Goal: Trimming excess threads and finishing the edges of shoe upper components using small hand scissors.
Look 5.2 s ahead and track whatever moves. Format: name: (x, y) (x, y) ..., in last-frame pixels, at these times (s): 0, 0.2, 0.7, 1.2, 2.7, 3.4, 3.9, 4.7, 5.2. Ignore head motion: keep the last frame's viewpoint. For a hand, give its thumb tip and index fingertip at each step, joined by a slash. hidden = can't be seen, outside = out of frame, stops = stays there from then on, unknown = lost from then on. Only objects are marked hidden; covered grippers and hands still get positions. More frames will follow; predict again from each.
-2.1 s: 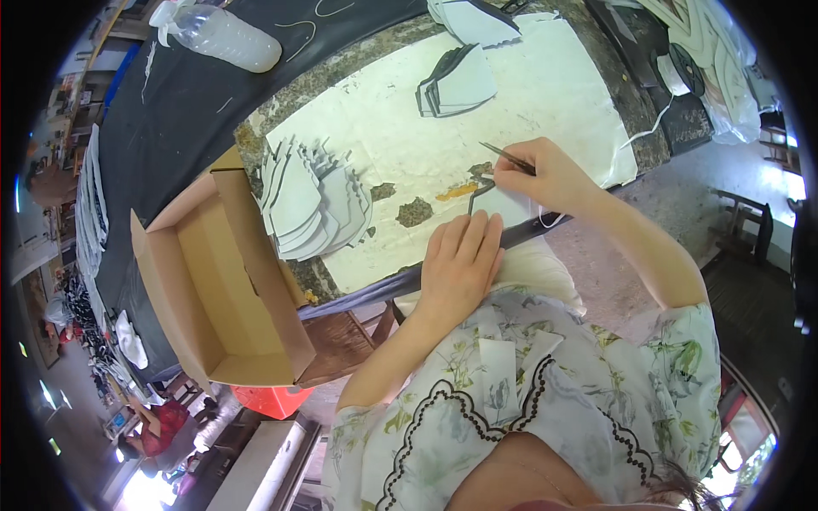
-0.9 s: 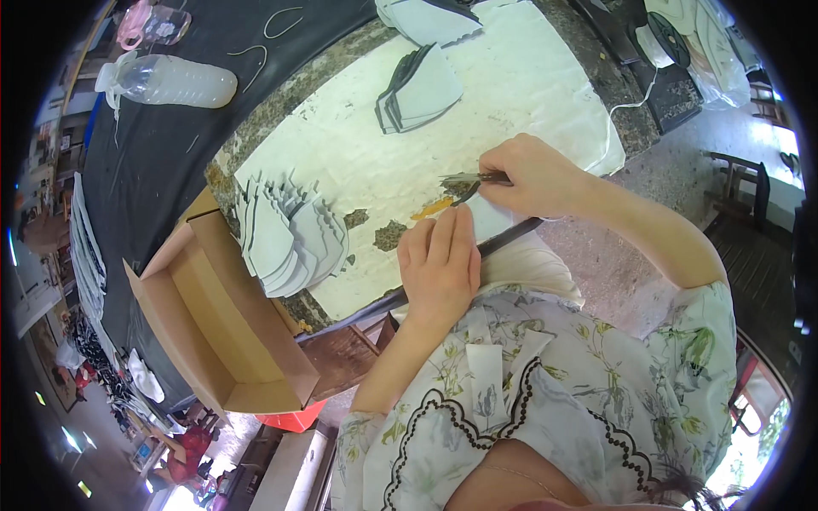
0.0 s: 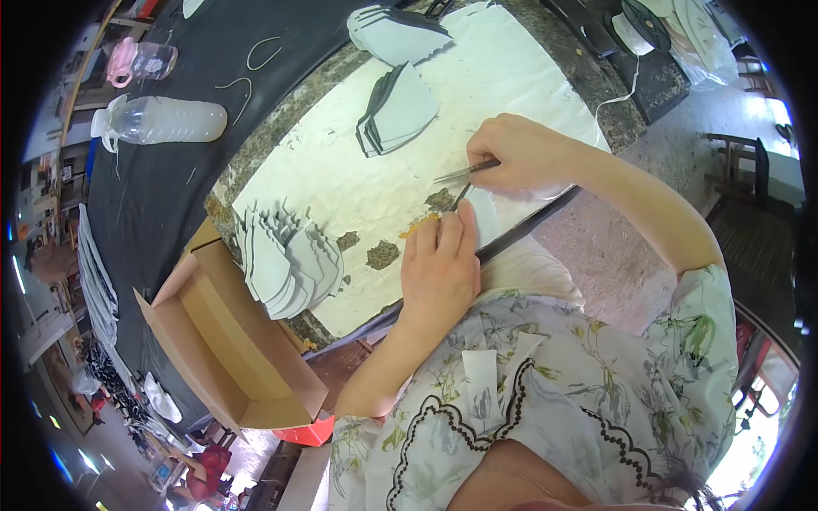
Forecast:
black thread snips: (469, 170) (482, 167) (474, 169) (508, 176) (531, 169) (507, 111) (452, 99) (444, 226) (468, 187)
gray shoe upper piece: (479, 217) (481, 213) (488, 210) (490, 206) (265, 269) stops
gray shoe upper piece: (404, 110) (404, 110) (404, 110) (404, 110) hidden (426, 157) (420, 217) (428, 244) (462, 229)
thin white tape strand: (598, 115) (597, 115) (600, 117) (616, 136) (621, 130) (594, 93) (582, 103) (579, 117) (587, 113)
left hand: (467, 258)/(465, 203) (465, 252)/(466, 198) (465, 231)/(478, 181) (460, 233)/(468, 187) (421, 111)/(405, 113) (412, 173)/(412, 155) (407, 239)/(407, 230) (436, 259)/(430, 263) (473, 273)/(464, 242)
right hand: (481, 181)/(496, 173) (490, 177)/(506, 171) (486, 167)/(496, 158) (502, 184)/(524, 177) (523, 167)/(523, 152) (480, 117)/(462, 123) (437, 121)/(431, 123) (442, 247)/(451, 243) (457, 213)/(466, 220)

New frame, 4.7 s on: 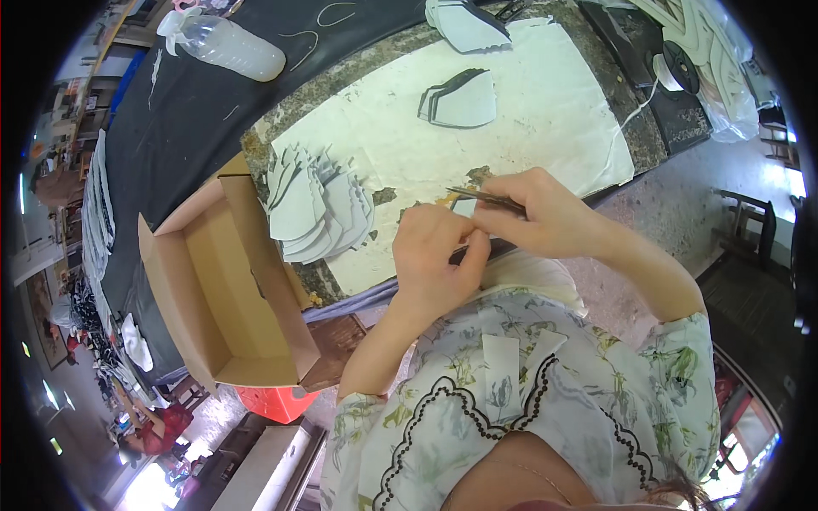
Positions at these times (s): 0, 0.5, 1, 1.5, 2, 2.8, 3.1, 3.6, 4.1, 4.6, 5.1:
black thread snips: (488, 198) (511, 173) (485, 189) (505, 181) (500, 183) (504, 166) (512, 160) (512, 161) (557, 192) (579, 160) (544, 147)
gray shoe upper piece: (468, 215) (494, 214) (482, 217) (499, 216) (503, 216) (510, 207) (512, 204) (512, 200) (513, 198) (506, 198) (305, 204)
thin white tape strand: (624, 125) (628, 127) (623, 128) (624, 130) (623, 126) (625, 124) (625, 127) (626, 140) (631, 142) (635, 137) (634, 136)
left hand: (473, 230)/(467, 232) (497, 258)/(497, 225) (489, 259)/(485, 228) (483, 241)/(479, 213) (478, 245)/(480, 202) (486, 235)/(494, 192) (490, 225)/(502, 183) (491, 221)/(510, 175) (493, 221)/(513, 176) (493, 232)/(507, 188) (331, 218)/(304, 191)
right hand: (484, 216)/(490, 216) (497, 194)/(503, 204) (489, 202)/(496, 210) (507, 194)/(522, 202) (507, 191)/(514, 187) (519, 180)/(527, 178) (523, 172)/(532, 169) (526, 173)/(536, 166) (557, 192)/(573, 186) (549, 171)/(568, 158) (544, 153)/(545, 149)

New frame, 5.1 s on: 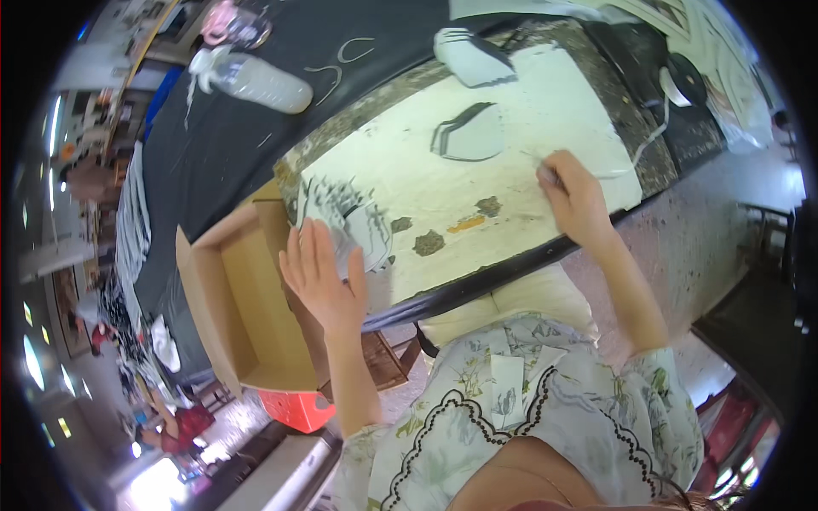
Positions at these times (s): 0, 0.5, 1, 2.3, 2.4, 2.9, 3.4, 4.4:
black thread snips: (547, 172) (547, 216) (509, 148) (481, 211) (482, 209) (493, 200) (481, 205) (496, 166)
gray shoe upper piece with black backing: (474, 134) (476, 125) (486, 201) (492, 241) (491, 241) (492, 229) (496, 229) (500, 215)
small stack of gray shoe upper pieces: (468, 134) (471, 124) (476, 186) (466, 190) stops
thin white tape strand: (635, 156) (639, 151) (617, 129) (599, 155) (600, 155) (606, 143) (606, 138) (619, 122)
left hand: (349, 241)/(325, 216) (460, 140)/(456, 133) (464, 199)/(465, 196) (481, 263)/(479, 243) (477, 259)/(474, 240) (474, 251)/(468, 229) (474, 252)/(476, 219) (480, 245)/(484, 205)
right hand: (547, 178)/(548, 174) (549, 224)/(543, 208) (491, 171)/(494, 182) (477, 221)/(486, 218) (476, 221)/(485, 217) (493, 215)/(501, 212) (494, 206)/(502, 200) (505, 178)/(522, 177)

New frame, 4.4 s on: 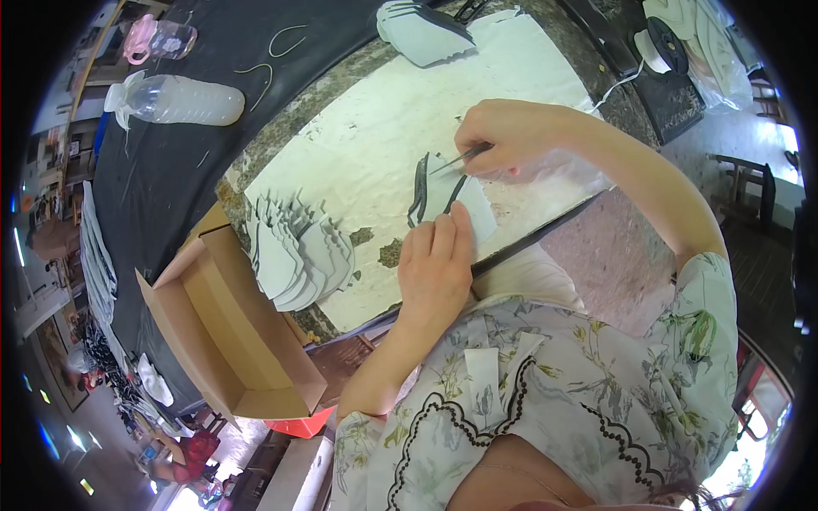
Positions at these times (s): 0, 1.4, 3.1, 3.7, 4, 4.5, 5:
black thread snips: (464, 157) (496, 167) (458, 178) (450, 195) (457, 183) (449, 180) (452, 154)
gray shoe upper piece with black backing: (474, 211) (468, 204) (216, 164) stops
gray shoe upper piece: (438, 187) (438, 187) (468, 223) (470, 224) (478, 217) (481, 213) (481, 205)
small stack of gray shoe upper pieces: (432, 189) (432, 189) (446, 238) (446, 216) stops
thin white tape strand: (603, 100) (570, 99) (614, 139) (606, 128) (609, 126) (611, 124) (621, 113)
left hand: (456, 247)/(456, 204) (456, 237)/(464, 188) (456, 267)/(459, 241) (457, 257)/(451, 232) (455, 252)/(450, 218) (451, 251)/(452, 209) (453, 245)/(454, 197)
right hand: (476, 170)/(495, 166) (493, 170)/(512, 170) (459, 202)/(472, 199) (461, 209)/(470, 203) (472, 192)/(480, 186) (466, 184)/(473, 176) (473, 165)/(482, 162)

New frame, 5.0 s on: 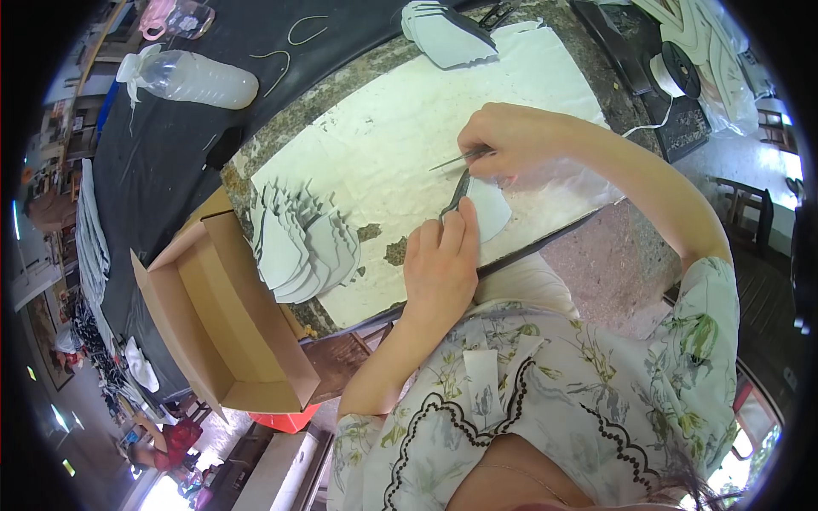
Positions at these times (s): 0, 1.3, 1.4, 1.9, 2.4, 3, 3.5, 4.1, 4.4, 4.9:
black thread snips: (464, 157) (601, 89) (555, 156) (504, 162) (557, 175) (515, 201) (539, 152) (498, 152) (487, 180) (498, 188)
gray shoe upper piece with black backing: (224, 148) (224, 148) (224, 148) (224, 148) (224, 148) (224, 148) (235, 132) (225, 257) (279, 244) (276, 257)
gray shoe upper piece: (487, 210) (488, 204) (487, 201) (488, 194) (470, 192) (282, 249) (279, 252) (279, 252) hidden hidden
small stack of gray shoe upper pieces: (473, 204) (473, 204) (473, 204) (473, 204) (473, 204) (473, 204) (473, 204) (473, 204) (473, 204) (456, 199)
open cardboard shoebox: (225, 317) (225, 317) (225, 317) (225, 317) (225, 317) (225, 317) (202, 288) (194, 285) stops
thin white tape strand: (631, 130) (584, 130) (589, 128) (589, 128) (589, 128) (589, 128) (612, 127) (623, 131) (628, 157) (622, 148)
left hand: (458, 247)/(463, 199) (466, 228)/(472, 172) (465, 225)/(473, 171) (479, 228)/(471, 179) (485, 218)/(476, 199) (255, 269)/(233, 260) (227, 147)/(224, 129) (226, 288)/(217, 275) (282, 276)/(276, 253) (445, 229)/(433, 205)
right hand: (484, 169)/(492, 167) (580, 105)/(587, 97) (540, 154)/(551, 152) (495, 161)/(512, 159) (529, 179)/(533, 169) (522, 211)/(494, 189) (545, 162)/(527, 131) (487, 164)/(483, 155) (460, 211)/(466, 220) (479, 207)/(474, 222)

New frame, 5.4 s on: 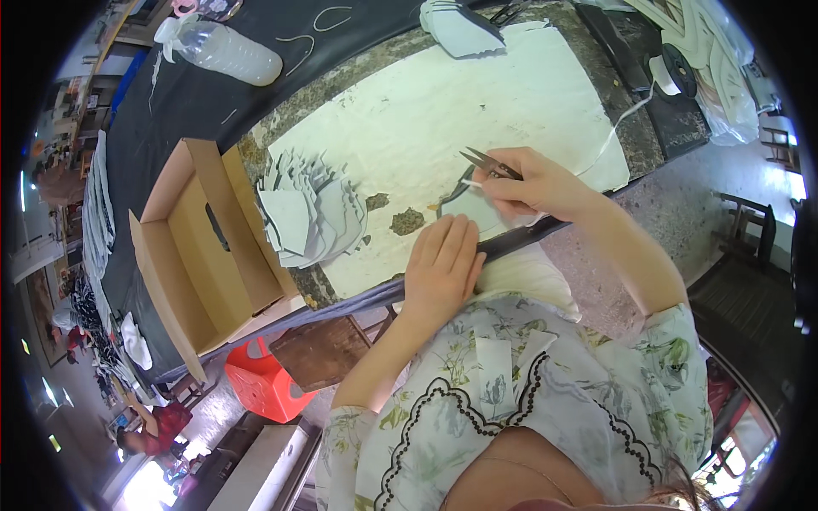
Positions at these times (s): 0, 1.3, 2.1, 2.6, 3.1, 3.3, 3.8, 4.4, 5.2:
black thread snips: (493, 166) (483, 179) (479, 170) (481, 162) (499, 146) (492, 153) (526, 178) (578, 144) (491, 174)
small stack of gray shoe upper pieces: (474, 207) (485, 215) (488, 210) (488, 205) (491, 196) (492, 197) (489, 191) (484, 188) (458, 178)
left hand: (476, 254)/(474, 226) (471, 239)/(467, 204) (475, 248)/(481, 193) (473, 242)/(481, 185) (478, 229)/(486, 177) (479, 227)/(493, 171) (477, 223)/(487, 174) (482, 223)/(480, 195) (446, 179)/(443, 169)
right hand: (484, 187)/(479, 193) (491, 189)/(503, 187) (495, 175)/(506, 173) (496, 172)/(506, 167) (515, 163)/(525, 163) (510, 165)/(520, 158) (522, 185)/(542, 180) (582, 126)/(536, 137) (475, 182)/(482, 197)

